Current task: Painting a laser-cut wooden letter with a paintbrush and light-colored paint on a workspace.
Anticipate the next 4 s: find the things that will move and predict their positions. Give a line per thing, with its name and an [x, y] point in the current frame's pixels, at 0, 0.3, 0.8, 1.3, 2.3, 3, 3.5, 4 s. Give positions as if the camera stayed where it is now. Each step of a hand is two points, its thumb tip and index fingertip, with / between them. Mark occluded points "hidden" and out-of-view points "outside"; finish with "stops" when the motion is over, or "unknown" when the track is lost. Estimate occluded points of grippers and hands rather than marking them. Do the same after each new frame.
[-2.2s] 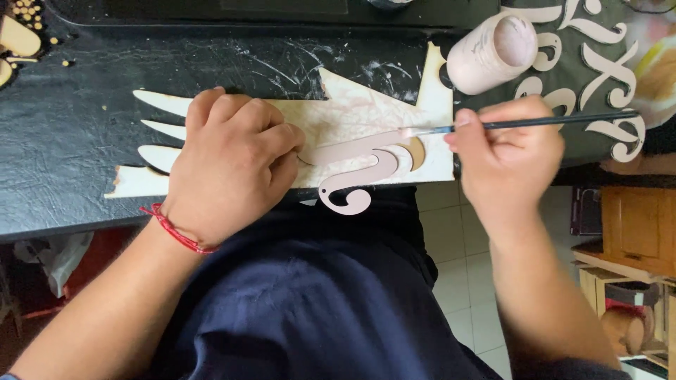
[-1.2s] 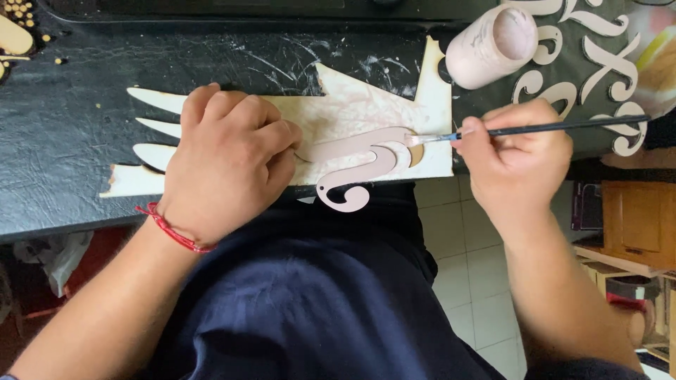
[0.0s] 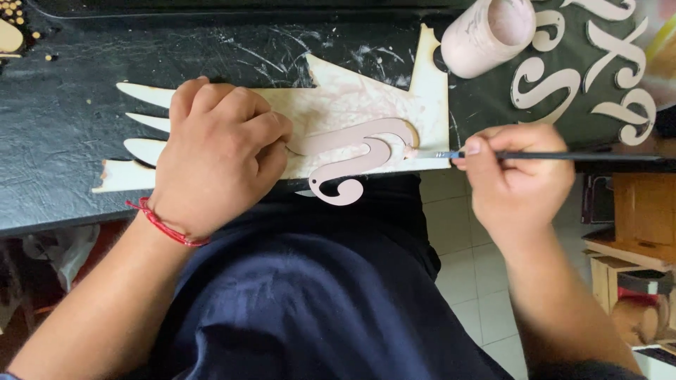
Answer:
thin black-handled paintbrush: [531, 155] [538, 138] [527, 124] [539, 159] [535, 174] [543, 170] [520, 138] [517, 152]
right hand: [475, 135]/[490, 145] [527, 126]/[510, 130] [472, 109]/[475, 117] [474, 141]/[476, 147] [483, 151]/[487, 154] [510, 143]/[510, 154] [517, 130]/[500, 130] [494, 141]/[489, 139]

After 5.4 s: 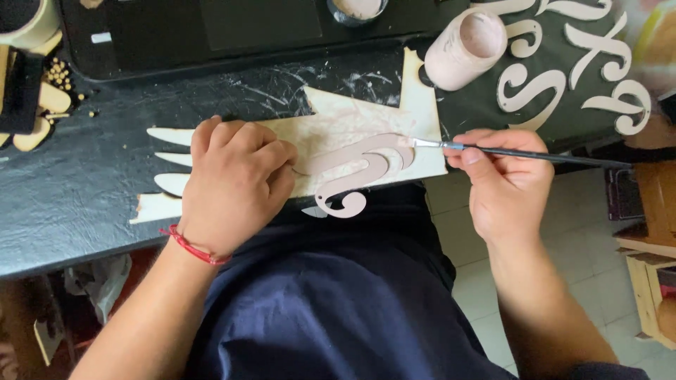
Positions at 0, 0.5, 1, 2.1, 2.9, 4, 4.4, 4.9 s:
thin black-handled paintbrush: [518, 154] [492, 163] [503, 158] [504, 141] [522, 123] [514, 114] [499, 84] [496, 97]
right hand: [469, 148]/[483, 144] [468, 147]/[482, 166] [449, 144]/[461, 148] [442, 141]/[453, 143] [461, 138]/[473, 141] [445, 127]/[462, 126] [436, 102]/[443, 98] [439, 125]/[452, 120]

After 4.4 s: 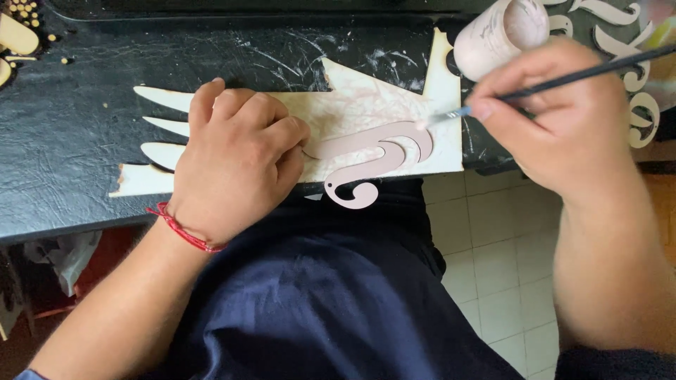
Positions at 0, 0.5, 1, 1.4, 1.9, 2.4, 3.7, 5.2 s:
thin black-handled paintbrush: [549, 84] [538, 98] [496, 79] [521, 82] [516, 89] [512, 107] [474, 69] [552, 190]
left hand: [296, 143]/[300, 139] [294, 146]/[300, 138] [294, 146]/[300, 138] [294, 146]/[300, 138] [296, 146]/[301, 139] [291, 150]/[293, 146] [291, 146]/[290, 153] [290, 154]/[278, 155]
right hand: [472, 95]/[484, 92] [469, 120]/[485, 117] [422, 107]/[429, 103] [446, 101]/[459, 98] [435, 105]/[452, 101] [444, 118]/[451, 114] [419, 96]/[426, 93] [548, 180]/[556, 182]

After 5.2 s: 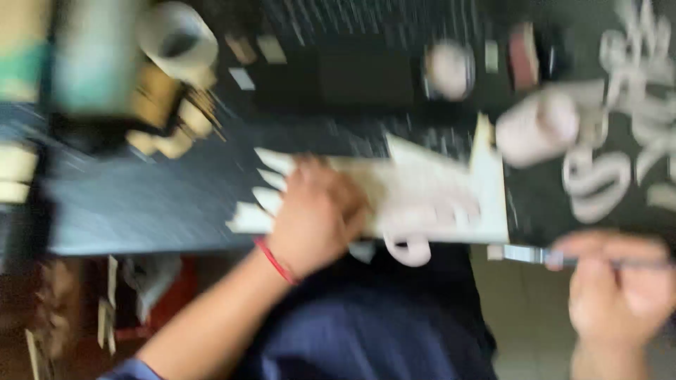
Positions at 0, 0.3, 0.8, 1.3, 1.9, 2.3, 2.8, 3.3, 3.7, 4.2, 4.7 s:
thin black-handled paintbrush: [591, 260] [575, 263] [564, 286] [544, 279] [534, 233] [524, 218] [525, 225] [499, 221] [540, 219] [555, 198] [530, 169]
left hand: [362, 207]/[352, 207] [360, 207]/[357, 211] [367, 203]/[361, 207] [366, 198]/[369, 201] stops
right hand: [587, 250]/[595, 253] [554, 255]/[556, 255] [551, 278]/[546, 278] [523, 269]/[520, 272] [482, 227]/[492, 223] [489, 209]/[504, 213] [491, 215]/[511, 218] [447, 214]/[460, 219] [489, 209]/[504, 214] [504, 197]/[515, 202] [470, 182]/[478, 181]

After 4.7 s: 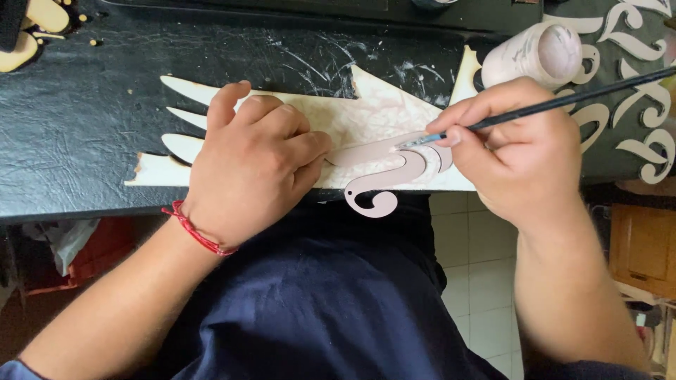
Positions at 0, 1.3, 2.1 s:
thin black-handled paintbrush: [534, 109] [554, 145] [592, 227]
left hand: [321, 152]/[324, 146] [322, 151]/[325, 146] [342, 181]/[339, 144]
right hand: [453, 126]/[464, 125] [496, 139]/[508, 150] [591, 227]/[611, 228]

